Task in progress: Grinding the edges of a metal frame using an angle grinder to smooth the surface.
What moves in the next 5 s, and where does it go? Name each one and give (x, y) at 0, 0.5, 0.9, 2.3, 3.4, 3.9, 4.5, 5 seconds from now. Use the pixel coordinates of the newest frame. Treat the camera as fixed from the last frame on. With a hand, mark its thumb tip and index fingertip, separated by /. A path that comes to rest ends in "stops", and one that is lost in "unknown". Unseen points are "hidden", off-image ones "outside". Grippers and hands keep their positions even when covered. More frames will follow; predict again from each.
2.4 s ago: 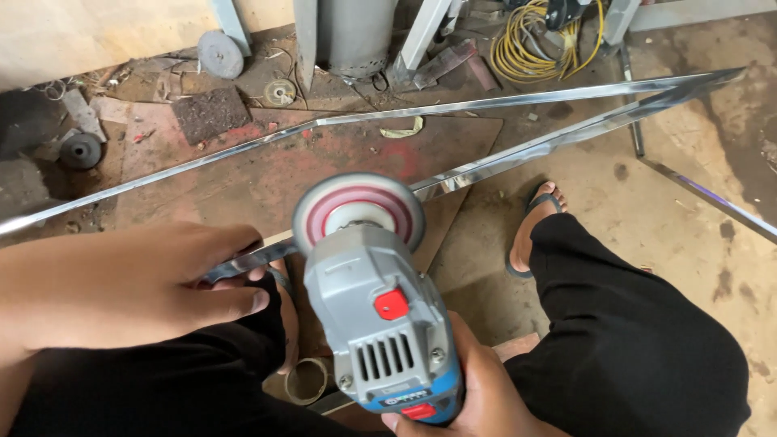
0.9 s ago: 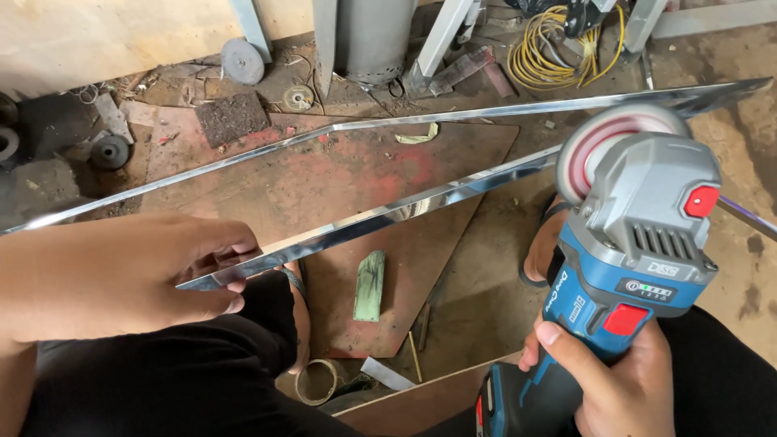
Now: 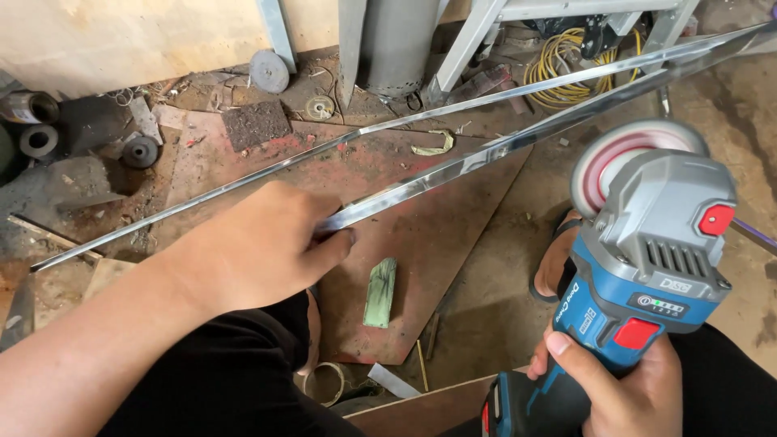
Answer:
blue and grey angle grinder: (643, 273) (645, 281) (670, 283) (649, 313) (563, 277) (538, 278) (525, 282) (505, 290)
shiny metal frame: (419, 185) (456, 199) (427, 221) (463, 176) (445, 196) (434, 200) (424, 206) (413, 210)
left hand: (346, 235)/(311, 251) (405, 245)/(423, 222) (321, 265)/(291, 295) (390, 217)/(375, 239) (381, 243)/(360, 252) (370, 254)/(377, 245) (377, 261)/(360, 255) (373, 262)/(372, 247)
right hand: (552, 334)/(565, 342) (551, 348)/(545, 358) (567, 360)/(560, 388) (533, 387)/(548, 384) (495, 345)/(519, 363) (476, 349)/(510, 360) (469, 354)/(500, 362) (457, 360)/(474, 343)

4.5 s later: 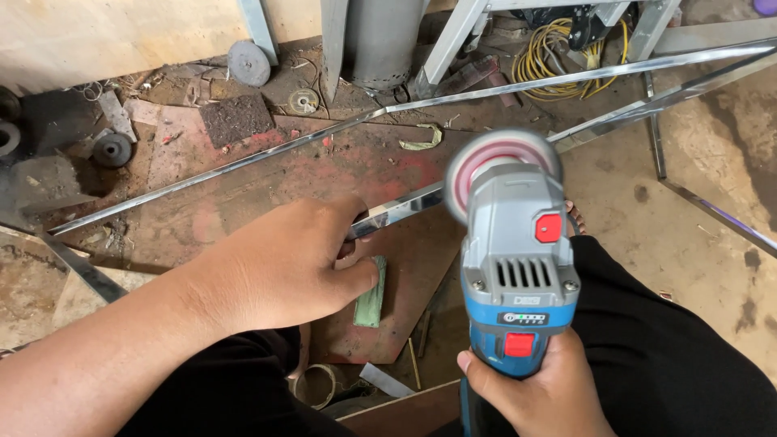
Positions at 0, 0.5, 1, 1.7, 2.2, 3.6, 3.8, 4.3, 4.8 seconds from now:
blue and grey angle grinder: (517, 279) (497, 288) (494, 286) (466, 301) (476, 298) (536, 268) (587, 264) (607, 290) (604, 288)
shiny metal frame: (413, 204) (403, 208) (405, 206) (383, 217) (388, 215) (409, 207) (416, 211) (413, 199) (404, 212)
left hand: (364, 263)/(346, 257) (360, 265)/(359, 248) (361, 266)/(355, 257) (362, 265)/(349, 259) (359, 264)/(349, 259) (355, 265)/(341, 270) (359, 254)/(333, 273) (326, 245)/(283, 273) (302, 260)/(271, 281)
right hand: (461, 354)/(493, 362) (449, 361)/(466, 343) (446, 357)/(464, 317) (429, 374)/(447, 362) (435, 365)/(450, 334) (470, 345)/(486, 365) (499, 337)/(503, 369) (512, 358)/(518, 378) (514, 359)/(520, 383)

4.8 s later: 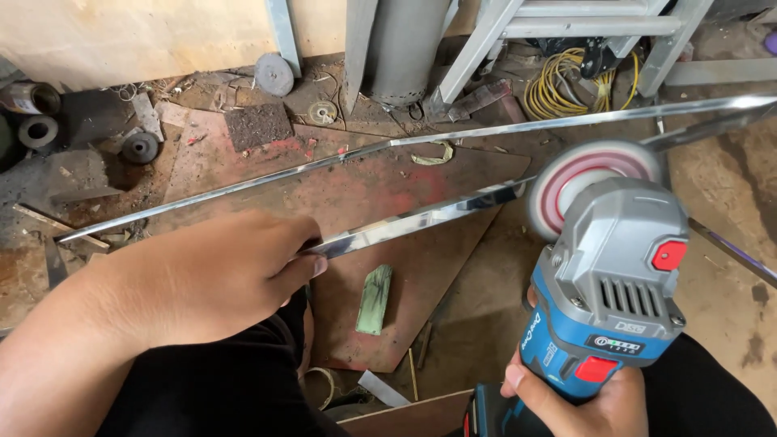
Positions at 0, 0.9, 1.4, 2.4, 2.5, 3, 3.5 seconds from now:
blue and grey angle grinder: (601, 303) (589, 264) (563, 277) (719, 308) (726, 318) (700, 317) (756, 336)
shiny metal frame: (415, 221) (414, 235) (405, 234) stops
green polishing compound bar: (374, 300) (374, 300) (374, 300) (374, 300) (370, 302) (385, 290) (643, 429)
left hand: (319, 258)/(288, 276) (293, 273)/(285, 284) (299, 281)/(289, 256) (429, 291)/(409, 267) (398, 287)/(377, 274) (390, 319)/(358, 295) (514, 350)/(488, 271)
right hand: (512, 366)/(517, 390) (516, 344)/(531, 244) (481, 343)/(498, 353) (609, 368)/(629, 293) (607, 377)/(629, 303) (581, 392)/(603, 314) (637, 394)/(650, 313)

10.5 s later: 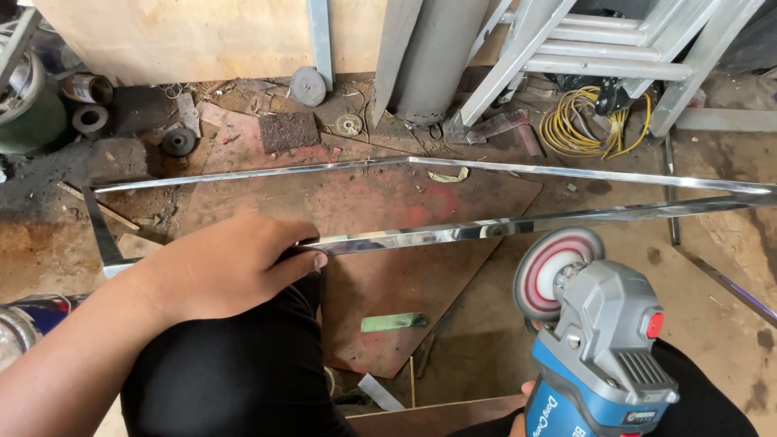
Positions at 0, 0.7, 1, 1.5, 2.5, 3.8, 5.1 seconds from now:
blue and grey angle grinder: (597, 362) (634, 308) (599, 320) (576, 312) (547, 295) (551, 295) (516, 301)
shiny metal frame: (425, 235) (463, 209) (455, 218) (440, 224) (432, 226) (433, 224) (424, 217)
left hand: (323, 259)/(293, 270) (378, 237)/(347, 255) (370, 239)/(343, 261) (367, 243)/(333, 266) (363, 238)/(330, 265) (370, 238)/(329, 265) (377, 230)/(334, 258)
right hand: (770, 374)/(731, 433) (638, 394)/(537, 407) (553, 367)/(538, 400) (549, 356)/(526, 385) (546, 361)/(497, 386) (538, 359)/(494, 394) (521, 369)/(484, 386)

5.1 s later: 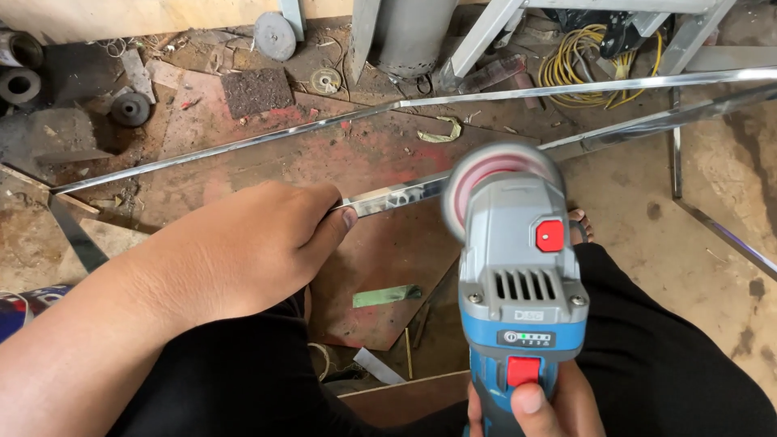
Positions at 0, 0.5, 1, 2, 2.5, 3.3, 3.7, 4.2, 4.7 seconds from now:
blue and grey angle grinder: (518, 294) (528, 289) (559, 275) (548, 280) (575, 286) (574, 286) (574, 292) (579, 280) (572, 261)
shiny metal frame: (407, 194) (408, 193) (422, 208) (418, 186) (421, 217) (422, 214) (422, 209) (419, 181) (416, 188)
left hand: (349, 216)/(298, 253) (353, 215)/(302, 250) (362, 244)/(325, 248) (358, 218)/(320, 238) (354, 202)/(333, 251) (365, 222)/(340, 230) (356, 224)/(317, 262) (341, 209)/(296, 247) (334, 218)/(287, 247)
right hand: (526, 382)/(481, 390) (533, 374)/(486, 367) (560, 359)/(498, 376) (552, 369)/(493, 358) (576, 378)/(496, 414) (573, 375)/(496, 413) (576, 384)/(499, 417) (588, 372)/(500, 413) (576, 350)/(501, 378)

